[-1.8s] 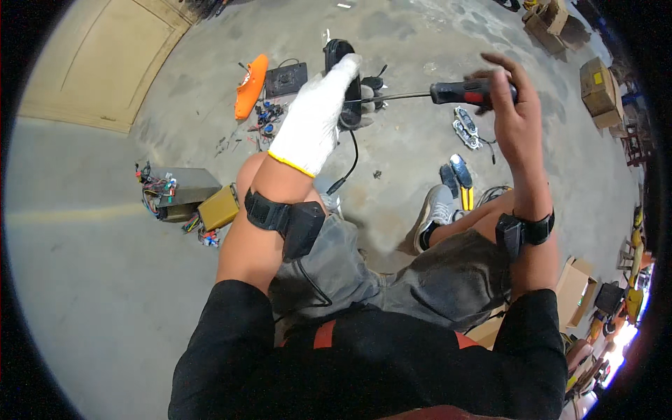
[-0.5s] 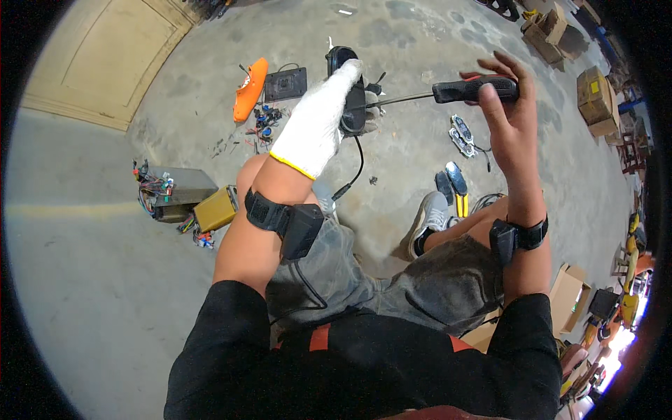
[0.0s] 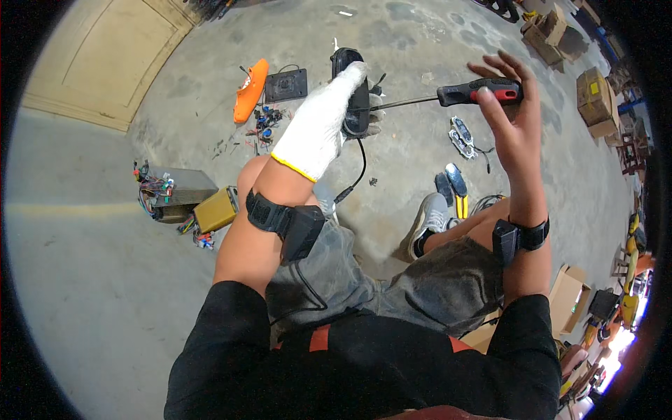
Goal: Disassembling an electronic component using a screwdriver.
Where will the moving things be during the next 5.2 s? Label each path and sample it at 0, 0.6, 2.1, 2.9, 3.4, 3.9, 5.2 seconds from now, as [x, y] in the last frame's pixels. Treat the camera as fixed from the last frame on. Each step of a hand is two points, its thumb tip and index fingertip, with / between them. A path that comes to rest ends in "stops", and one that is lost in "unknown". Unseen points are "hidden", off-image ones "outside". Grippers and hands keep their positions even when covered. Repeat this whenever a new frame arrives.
screwdriver with black and red handle: [442, 97] [441, 95] [436, 101] stops
right hand: [483, 84]/[499, 55] [484, 94]/[502, 48] [486, 102]/[488, 63] [481, 97]/[490, 68] [470, 103]/[476, 84] [469, 104]/[475, 74] [479, 92]/[482, 73]

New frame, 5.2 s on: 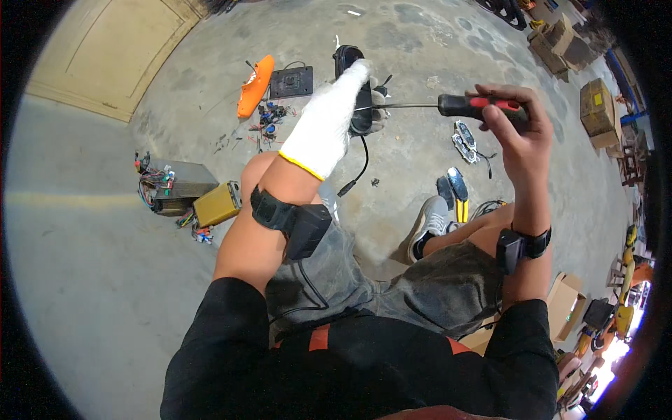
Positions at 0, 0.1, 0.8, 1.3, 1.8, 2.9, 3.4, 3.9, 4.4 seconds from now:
right hand: [490, 99]/[493, 81] [487, 98]/[491, 94] [500, 101]/[511, 75] [491, 104]/[497, 86] [495, 126]/[513, 61] [492, 91]/[489, 87] [492, 101]/[489, 102] [490, 118]/[493, 76] [488, 97]/[490, 92]

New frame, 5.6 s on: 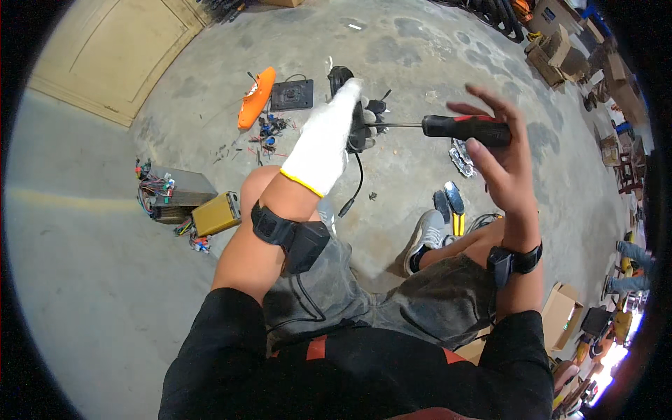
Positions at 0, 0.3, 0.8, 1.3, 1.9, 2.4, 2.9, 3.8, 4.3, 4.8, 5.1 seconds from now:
black oval electronic housing with cable: [352, 110] [355, 111] [350, 109] [354, 112] [354, 111] [351, 110] [353, 109] [359, 106] [360, 100] [339, 106] [330, 104]
screwdriver with black and red handle: [429, 125] [435, 130] [428, 128] [434, 130] [431, 128] [431, 127] [432, 123] [444, 120] [470, 126] hidden hidden
left hand: [356, 81]/[365, 102] [365, 86]/[365, 98] [359, 86]/[358, 92] [363, 89]/[362, 96] [362, 88]/[363, 100] [359, 86]/[363, 100] [363, 87]/[363, 95] [365, 84]/[370, 96] [360, 76]/[374, 89] [337, 81]/[352, 93] [325, 83]/[340, 94]
right hand: [469, 141]/[481, 94] [474, 121]/[478, 122] [469, 145]/[479, 103] [472, 120]/[478, 119] [471, 133]/[473, 113] [470, 121]/[477, 121] [468, 135]/[479, 109] [498, 102]/[496, 95] [478, 82]/[477, 85] [373, 199]/[378, 190] [375, 201]/[379, 196]

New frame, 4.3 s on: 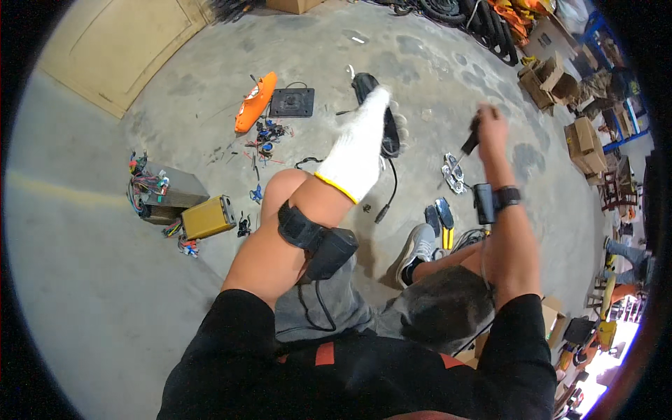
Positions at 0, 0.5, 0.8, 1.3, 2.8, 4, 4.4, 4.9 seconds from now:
black oval electronic housing with cable: [381, 115] [362, 119] [354, 117] [355, 121] [419, 133] [384, 222] [393, 219] [402, 219]
screwdriver with black and red handle: [468, 147] hidden hidden hidden [488, 232] [414, 252] [418, 253] [414, 249]
left hand: [385, 92]/[395, 106] [362, 95]/[374, 107] [352, 95]/[364, 107] [353, 101]/[365, 110] [425, 111]/[432, 124] [394, 210]/[400, 209] [392, 192]/[407, 197] [409, 204]/[415, 195]
right hand: [480, 107]/[478, 109] [365, 211]/[371, 204] [367, 214]/[370, 209] [365, 213]/[368, 212] [522, 166]/[515, 161] [416, 213]/[416, 210] [425, 215]/[425, 211] [416, 212]/[418, 209]

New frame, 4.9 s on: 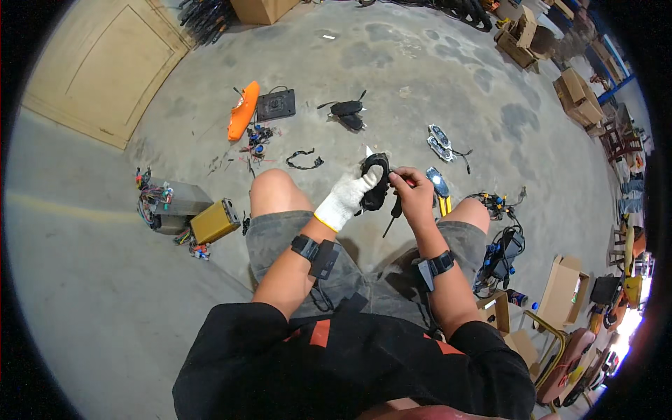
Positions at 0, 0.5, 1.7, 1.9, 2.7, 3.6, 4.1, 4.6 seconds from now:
black oval electronic housing with cable: [376, 183] [373, 183] [372, 192] [372, 192] [365, 197] [358, 198] stops
screwdriver with black and red handle: [397, 212] [396, 215] [392, 225] [395, 227] [397, 222] [402, 180] [420, 171] [412, 173]
left hand: [376, 166]/[387, 160] [380, 171]/[386, 163] [376, 180]/[387, 170] [379, 180]/[386, 173] [372, 175]/[375, 173] [349, 164]/[355, 171] [353, 163]/[359, 171] [355, 165]/[360, 174]
right hand: [391, 176]/[394, 173] [390, 178]/[391, 176] [386, 187]/[389, 176] [387, 187]/[389, 179] [380, 188]/[386, 178] [417, 168]/[446, 151] [435, 164]/[462, 154] [422, 167]/[453, 153]

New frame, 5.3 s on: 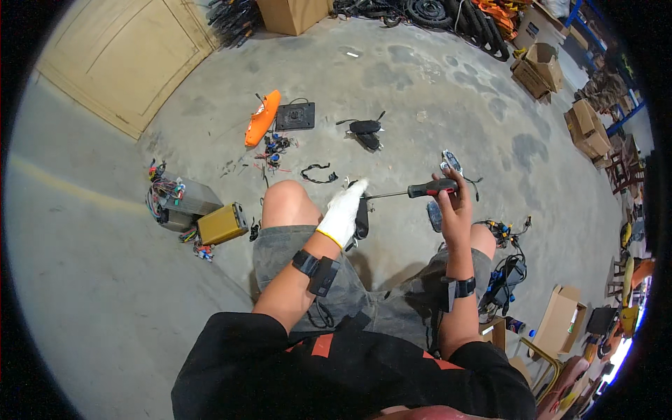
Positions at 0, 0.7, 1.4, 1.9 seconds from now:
right hand: [445, 188]/[451, 171] [440, 195]/[448, 179] [437, 194]/[439, 189] [436, 194]/[438, 184]

